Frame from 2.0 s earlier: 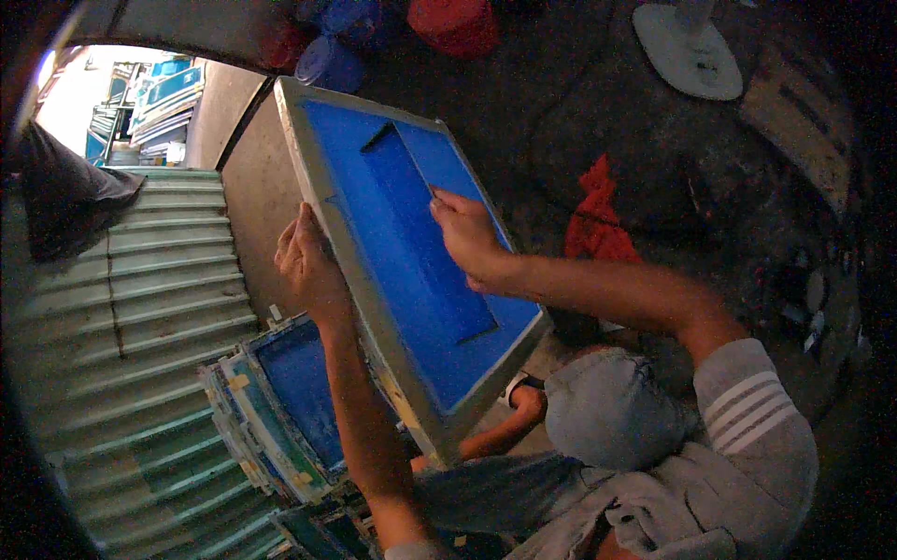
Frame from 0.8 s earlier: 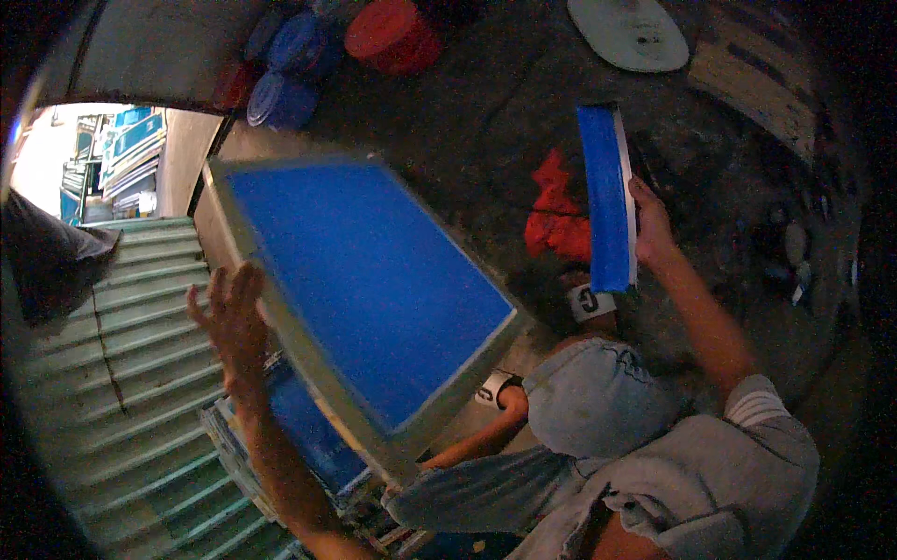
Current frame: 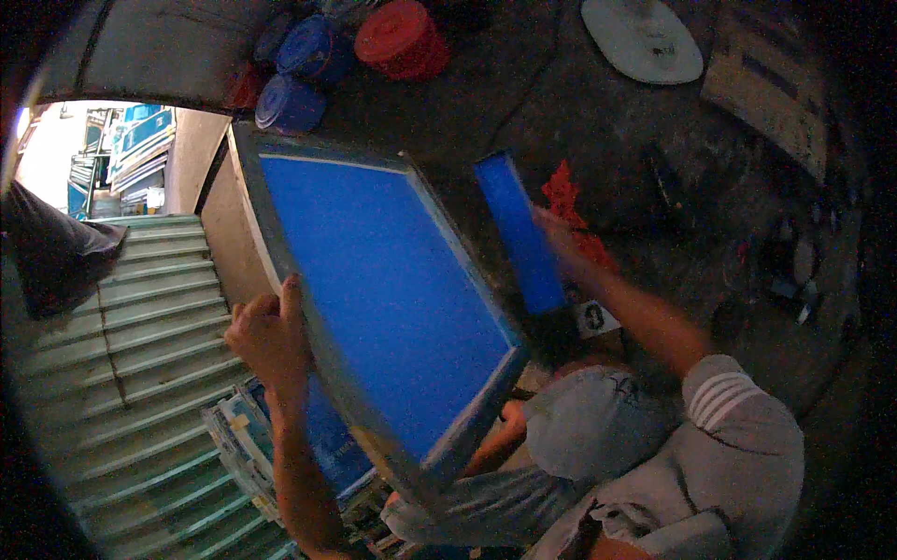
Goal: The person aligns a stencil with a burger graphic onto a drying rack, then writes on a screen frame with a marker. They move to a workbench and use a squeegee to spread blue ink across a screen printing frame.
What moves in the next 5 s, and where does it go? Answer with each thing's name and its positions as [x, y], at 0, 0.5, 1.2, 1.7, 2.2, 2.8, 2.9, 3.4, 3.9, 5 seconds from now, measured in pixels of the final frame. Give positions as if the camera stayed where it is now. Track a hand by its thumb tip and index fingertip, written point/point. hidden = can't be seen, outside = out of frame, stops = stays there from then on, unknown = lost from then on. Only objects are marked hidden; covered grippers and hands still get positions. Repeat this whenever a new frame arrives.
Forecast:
blue-coated screen printing frame: [381, 287] [391, 270] [395, 268] [397, 278] [402, 287] [396, 284] [398, 279] [384, 270] [391, 267] [397, 283]
blue scoop coater (trough squeegee): [519, 232] [480, 213] [465, 218] [436, 219] [357, 226] [450, 219] [492, 229] [499, 258] [494, 261] [428, 306]
left hand: [293, 285]/[286, 316] [311, 287]/[283, 258] [324, 281]/[297, 247] [330, 267]/[304, 237] [304, 265]/[300, 238] [307, 279]/[286, 258] [301, 275]/[282, 255] [283, 243]/[264, 227] [294, 231]/[274, 215] [319, 238]/[300, 224]
right hand: [534, 212]/[520, 209] [487, 198]/[483, 190] [464, 202]/[465, 190] [438, 190]/[433, 184] [355, 180]/[340, 188] [460, 190]/[448, 182] [503, 204]/[492, 196] [510, 244]/[505, 233] [503, 251]/[500, 234] [445, 278]/[433, 258]

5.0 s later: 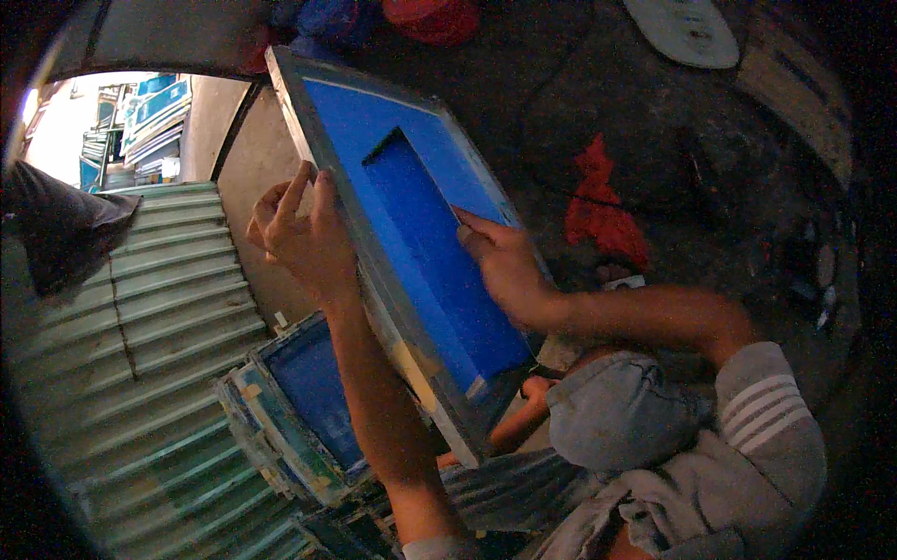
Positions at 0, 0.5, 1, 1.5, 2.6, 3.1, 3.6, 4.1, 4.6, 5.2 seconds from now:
blue-coated screen printing frame: [409, 231] [399, 232] [402, 229] [363, 254] [409, 259] [402, 262] [416, 254] [406, 268] [414, 266] [400, 256]
blue scoop coater (trough squeegee): [442, 259] [427, 243] [614, 196] [663, 183] [507, 185] [496, 184] [475, 182] [395, 193] [381, 190] [537, 229]
left hand: [327, 182]/[308, 168] [308, 189]/[296, 175] [296, 237]/[303, 188] [205, 268]/[195, 248] [288, 294]/[315, 299] [290, 295]/[310, 291] [304, 281]/[329, 283] [322, 266]/[342, 277] [324, 252]/[349, 255] [272, 248]/[307, 253]
right hand: [461, 229]/[448, 209] [462, 211]/[450, 202] [639, 178]/[624, 171] [687, 175]/[675, 167] [510, 166]/[506, 156] [501, 163]/[493, 152] [473, 162]/[466, 153] [405, 152]/[396, 149] [381, 138]/[369, 148] [546, 215]/[542, 207]

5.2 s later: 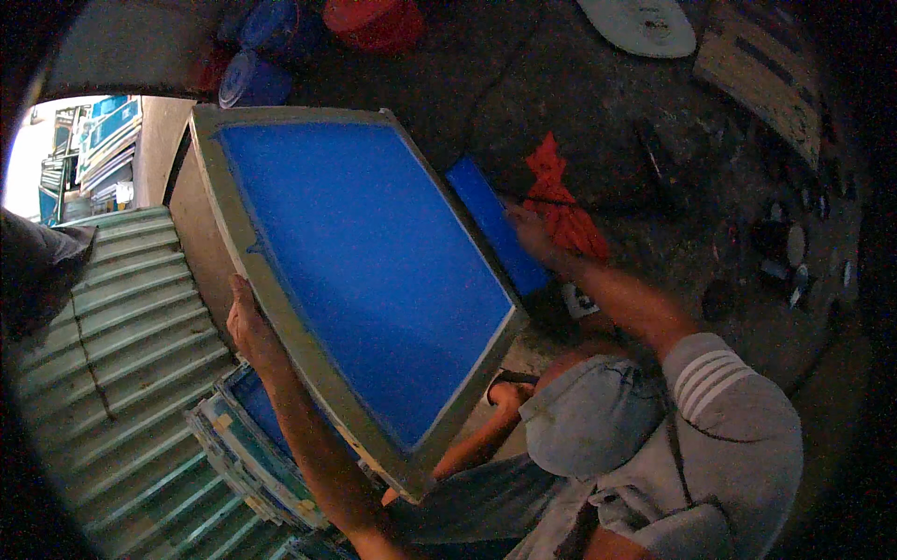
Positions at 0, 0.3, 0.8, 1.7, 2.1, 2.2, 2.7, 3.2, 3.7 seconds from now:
blue-coated screen printing frame: [362, 269] [354, 274] [364, 273] [376, 277] [384, 273] [386, 274] [384, 296] [397, 311] [399, 315]
blue scoop coater (trough squeegee): [496, 227] [485, 237] [483, 240] [386, 285] [382, 286] [384, 271] [625, 169] [602, 195] [597, 201]
left hand: [229, 274]/[265, 276] [230, 271]/[267, 275] [240, 253]/[281, 261] [262, 228]/[298, 235] [260, 226]/[292, 232] [269, 228]/[296, 231] [264, 323]/[277, 311] [285, 363]/[298, 349] [285, 382]/[301, 368]
right hand: [505, 212]/[499, 205] [493, 225]/[486, 214] [491, 226]/[486, 212] [391, 250]/[380, 239] [386, 237]/[372, 240] [401, 213]/[383, 213] [648, 155]/[628, 149] [624, 177]/[608, 177] [621, 191]/[603, 185]

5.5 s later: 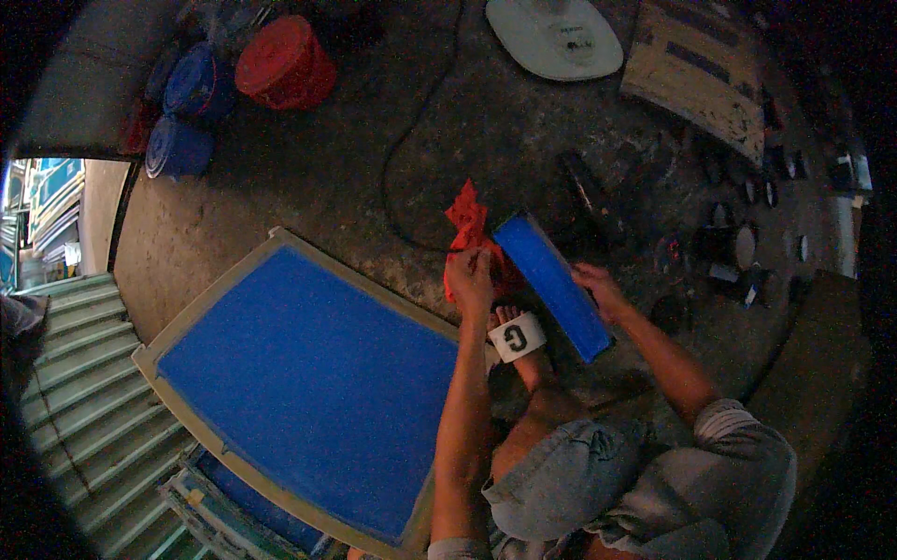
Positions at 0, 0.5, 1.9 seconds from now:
blue scoop coater (trough squeegee): [554, 286] [552, 288] [620, 213]
left hand: [486, 252]/[479, 251] [486, 246]/[485, 248] [422, 281]/[411, 269]
right hand: [570, 276]/[570, 265] [568, 280]/[565, 274] [635, 212]/[627, 207]

